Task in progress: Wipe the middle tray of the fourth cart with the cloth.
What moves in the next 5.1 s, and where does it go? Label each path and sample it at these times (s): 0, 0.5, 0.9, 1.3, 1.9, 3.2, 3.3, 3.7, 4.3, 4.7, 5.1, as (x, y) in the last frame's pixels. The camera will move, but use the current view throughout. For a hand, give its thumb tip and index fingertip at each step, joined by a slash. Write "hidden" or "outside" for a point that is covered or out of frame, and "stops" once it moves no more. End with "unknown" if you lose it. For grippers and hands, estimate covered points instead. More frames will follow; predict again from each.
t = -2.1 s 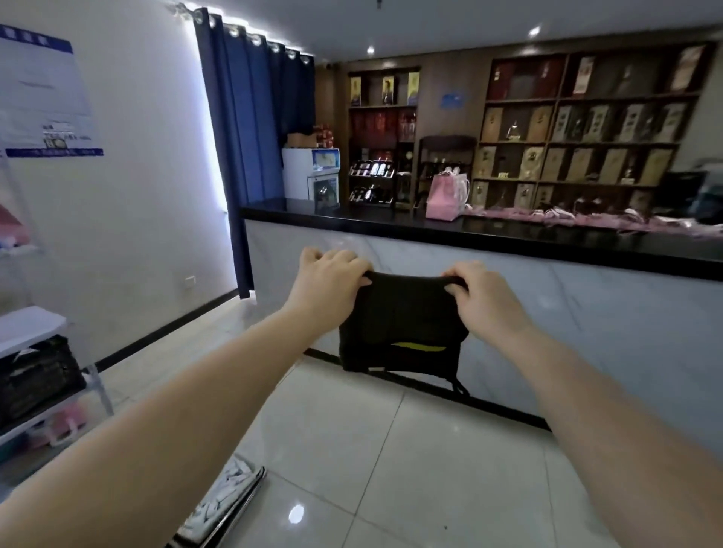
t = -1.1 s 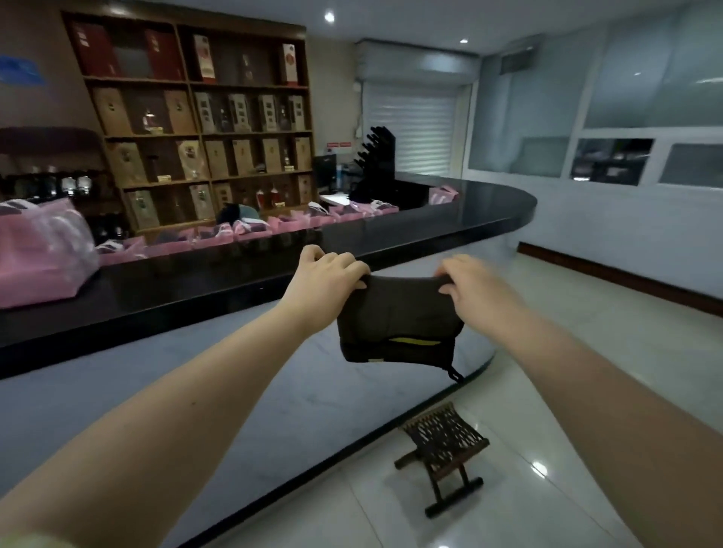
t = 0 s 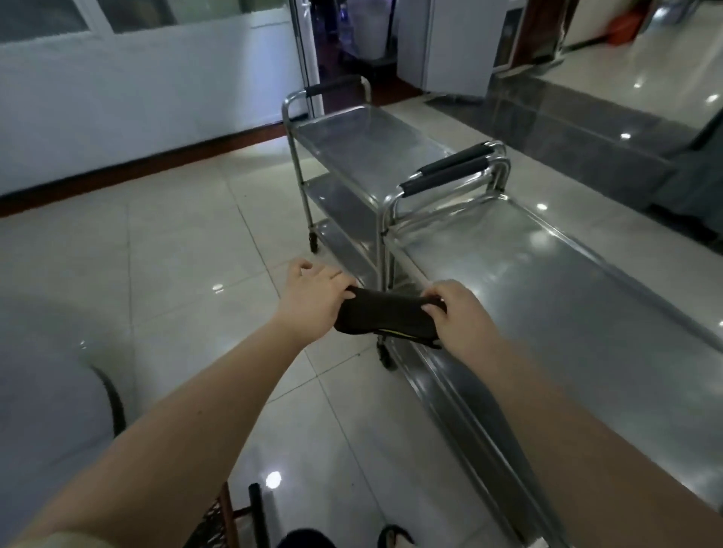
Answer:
dark folded cleaning cloth: (390, 315) (418, 288) (426, 342) (497, 417) (506, 441) (546, 480) (514, 438) (575, 529) (527, 454) (523, 445) (479, 383)
left hand: (348, 285)/(355, 285) (402, 257)/(407, 257) (421, 312)/(426, 315) (494, 385)/(494, 390) (511, 381)/(523, 373) (514, 383)/(528, 374) (514, 381)/(527, 374) (514, 383)/(525, 375) (497, 375)/(512, 372) (456, 337)/(467, 331) (455, 336)/(467, 331)
right hand: (426, 305)/(421, 301) (442, 304)/(444, 299) (444, 359)/(444, 355) (521, 431)/(524, 429) (500, 425)/(516, 414) (533, 441)/(561, 445) (499, 409)/(524, 407) (562, 490)/(593, 498) (516, 420)/(541, 422) (512, 408)/(538, 413) (464, 359)/(484, 356)

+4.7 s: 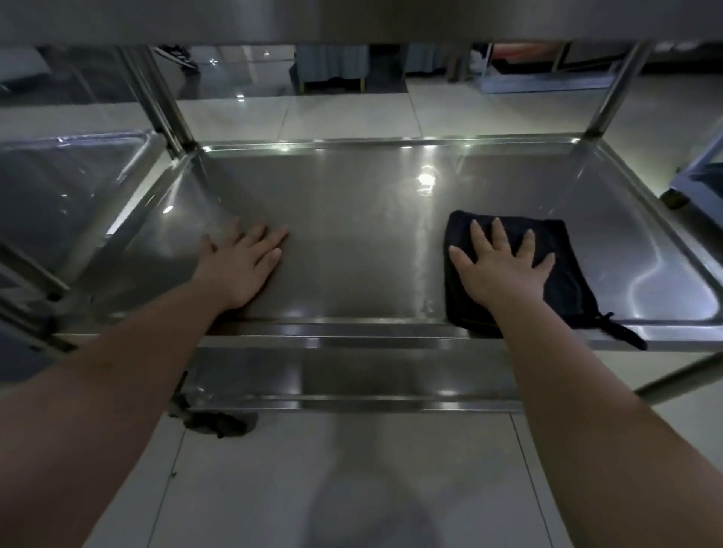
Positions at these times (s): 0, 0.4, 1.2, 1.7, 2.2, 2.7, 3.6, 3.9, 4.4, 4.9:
dark folded cleaning cloth: (514, 273) (381, 269) (363, 270) (344, 270) (276, 270) (186, 273) (147, 282) (254, 278) (115, 294) (327, 297)
left hand: (276, 248)/(284, 226) (275, 248)/(283, 223) (267, 245)/(274, 217) (375, 268)/(367, 236) (312, 272)/(314, 242) (220, 278)/(219, 245) (213, 287)/(196, 251) (321, 284)/(302, 246) (179, 303)/(157, 264) (395, 314)/(369, 270)
right hand: (454, 246)/(476, 221) (326, 258)/(344, 228) (308, 253)/(325, 224) (396, 242)/(400, 227) (363, 270)/(381, 235) (365, 271)/(381, 236) (363, 271)/(380, 238) (363, 271)/(380, 238) (361, 270)/(379, 237) (398, 266)/(387, 245)

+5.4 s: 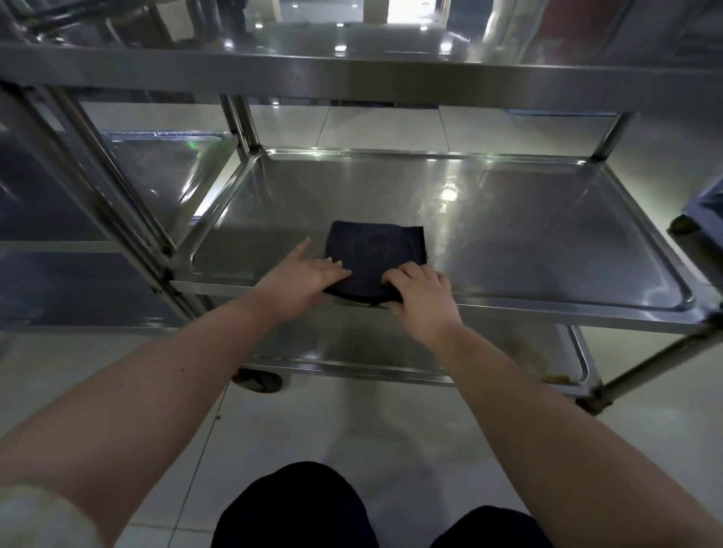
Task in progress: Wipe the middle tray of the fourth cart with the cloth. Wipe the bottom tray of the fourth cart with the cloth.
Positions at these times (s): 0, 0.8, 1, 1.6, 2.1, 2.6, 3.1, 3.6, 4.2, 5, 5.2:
dark folded cleaning cloth: (375, 261) (548, 354) (556, 426) (565, 357) (550, 364) (492, 328) (518, 323) (554, 324) (497, 357) (529, 369) (562, 370)
left hand: (323, 284)/(349, 262) (505, 361)/(503, 355) (514, 406)/(515, 402) (487, 347)/(489, 322) (455, 331)/(455, 313) (451, 328)/(449, 306) stops
right hand: (387, 298)/(385, 276) (589, 338)/(587, 334) (590, 407)/(585, 399) (565, 380)/(557, 362) (522, 361)/(531, 338) (466, 327)/(471, 307) (489, 315)/(500, 298) (525, 320)/(534, 303) (469, 360)/(478, 335) (505, 370)/(512, 346) (534, 367)/(545, 347)

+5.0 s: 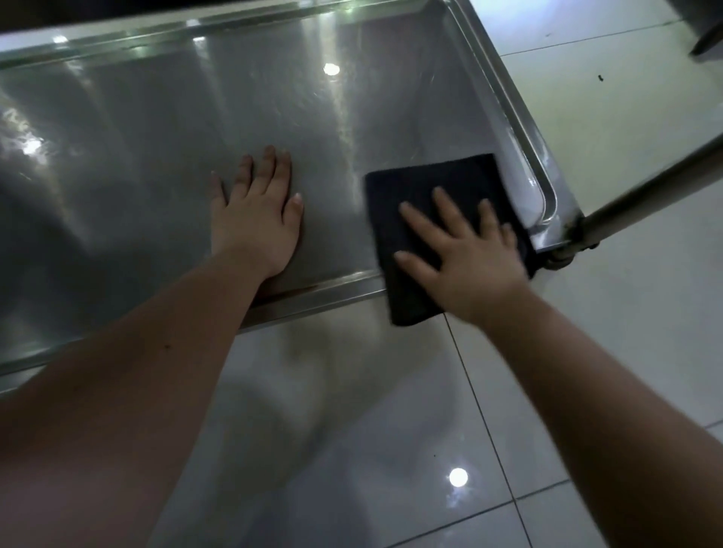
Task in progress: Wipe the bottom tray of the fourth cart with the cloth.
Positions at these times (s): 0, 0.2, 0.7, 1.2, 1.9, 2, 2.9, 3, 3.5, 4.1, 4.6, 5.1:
dark folded cleaning cloth: (446, 236) (506, 217) (454, 145) (319, 161) (311, 230) (302, 228) (158, 219) (178, 251) (80, 228) (177, 267) (102, 281) (58, 293)
left hand: (292, 194)/(279, 151) (295, 194)/(281, 152) (290, 193)/(280, 151) (251, 193)/(224, 144) (221, 170)/(212, 150) (247, 171)/(232, 129) (203, 224)/(191, 173) (223, 268)/(211, 207) (132, 230)/(116, 180) (235, 281)/(207, 213) (155, 302)/(138, 231) (141, 280)/(112, 229)
right hand: (403, 253)/(410, 198) (456, 227)/(472, 180) (407, 148)/(417, 108) (276, 173)/(279, 130) (259, 229)/(268, 179) (331, 195)/(338, 148) (263, 202)/(268, 162) (262, 203)/(267, 161) (246, 211)/(264, 165) (257, 210)/(265, 168) (255, 236)/(261, 194) (178, 252)/(180, 209)

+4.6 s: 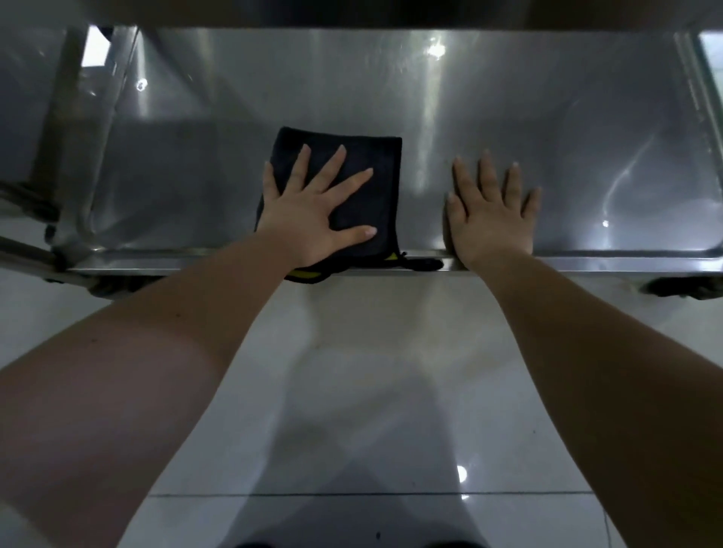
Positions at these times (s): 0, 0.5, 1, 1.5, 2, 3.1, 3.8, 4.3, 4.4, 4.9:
dark folded cleaning cloth: (332, 201) (290, 204) (287, 192) (301, 196) (164, 196) (147, 241) (286, 185) (147, 204) (174, 208) (280, 212)
left hand: (372, 229)/(366, 167) (360, 208)/(339, 160) (350, 199)/(332, 153) (366, 203)/(353, 159) (226, 195)/(208, 154) (208, 249)/(190, 203) (347, 184)/(327, 141) (211, 209)/(191, 164) (243, 208)/(219, 163) (350, 224)/(327, 173)
right hand: (453, 194)/(462, 158) (385, 192)/(391, 156) (383, 194)/(389, 157) (382, 197)/(389, 158) (364, 202)/(370, 161) (354, 209)/(369, 164) (364, 199)/(370, 160) (364, 201)/(371, 161) (360, 202)/(370, 161) (457, 211)/(471, 170)

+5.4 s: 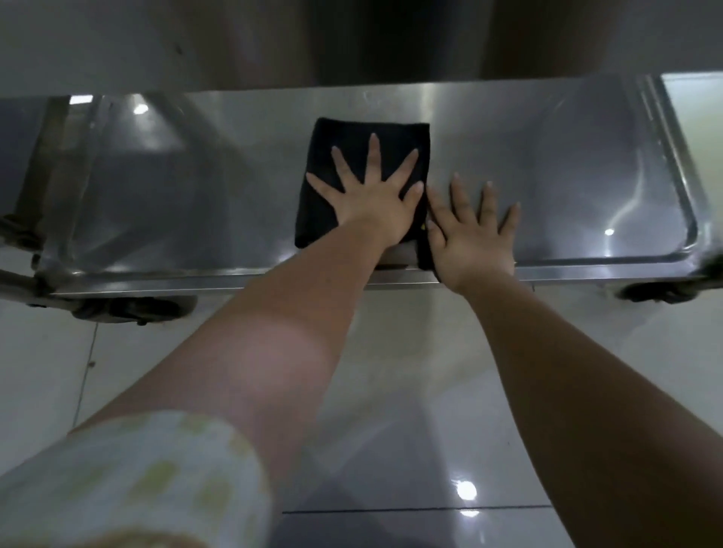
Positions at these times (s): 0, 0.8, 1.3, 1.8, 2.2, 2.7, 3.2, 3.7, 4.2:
dark folded cleaning cloth: (365, 184) (384, 233) (477, 231) (530, 229) (553, 233) (662, 230) (456, 185) (606, 227) (475, 238)
left hand: (422, 180)/(412, 144) (356, 189)/(355, 149) (363, 200)/(361, 163) (396, 200)/(394, 164) (397, 200)/(395, 163) (399, 200)/(397, 164) (388, 199)/(382, 159) (393, 200)/(390, 161) (400, 212)/(446, 189)
right hand: (431, 219)/(436, 182) (412, 200)/(419, 167) (434, 243)/(437, 191) (473, 222)/(479, 180) (494, 219)/(508, 181) (605, 215)/(619, 180) (404, 182)/(402, 147) (551, 212)/(563, 175) (384, 313)/(430, 247)

